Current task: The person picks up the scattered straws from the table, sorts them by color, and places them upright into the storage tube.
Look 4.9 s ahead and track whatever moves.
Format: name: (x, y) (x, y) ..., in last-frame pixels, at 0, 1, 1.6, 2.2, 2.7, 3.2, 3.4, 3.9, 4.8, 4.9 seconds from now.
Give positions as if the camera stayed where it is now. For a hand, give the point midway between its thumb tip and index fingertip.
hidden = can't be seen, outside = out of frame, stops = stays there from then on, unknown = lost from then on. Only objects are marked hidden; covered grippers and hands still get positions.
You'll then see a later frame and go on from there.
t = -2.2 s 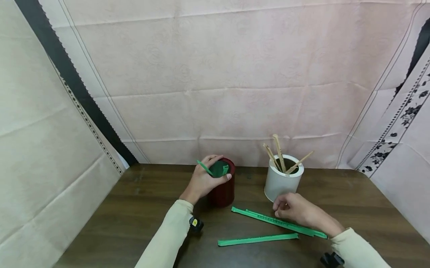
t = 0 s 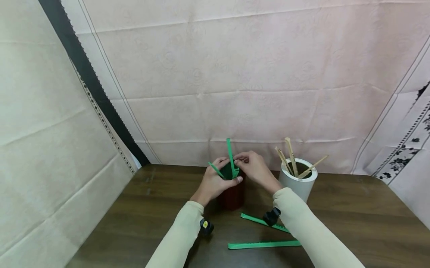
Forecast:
green wrapped straw: (280, 228) (281, 228) (278, 220) (272, 158) (241, 145) (224, 164) (224, 164) (227, 167) stops
right hand: (233, 160) (271, 221) (272, 219) (265, 158) (237, 144) (225, 165) (225, 165) (245, 165) (253, 242) (252, 243)

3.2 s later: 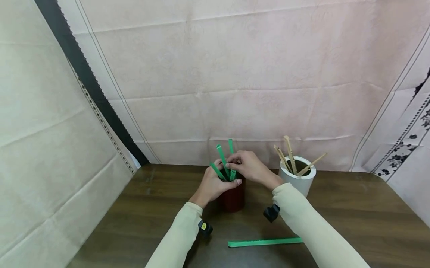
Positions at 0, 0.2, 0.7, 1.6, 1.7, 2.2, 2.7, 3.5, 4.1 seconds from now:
green wrapped straw: (268, 242) (268, 242) (268, 242) (265, 241) (264, 241) (264, 207) (254, 151) (245, 171) (245, 170)
right hand: (224, 164) (225, 164) (244, 164) (253, 239) (252, 241) (256, 205) (255, 148) (243, 172) (246, 179)

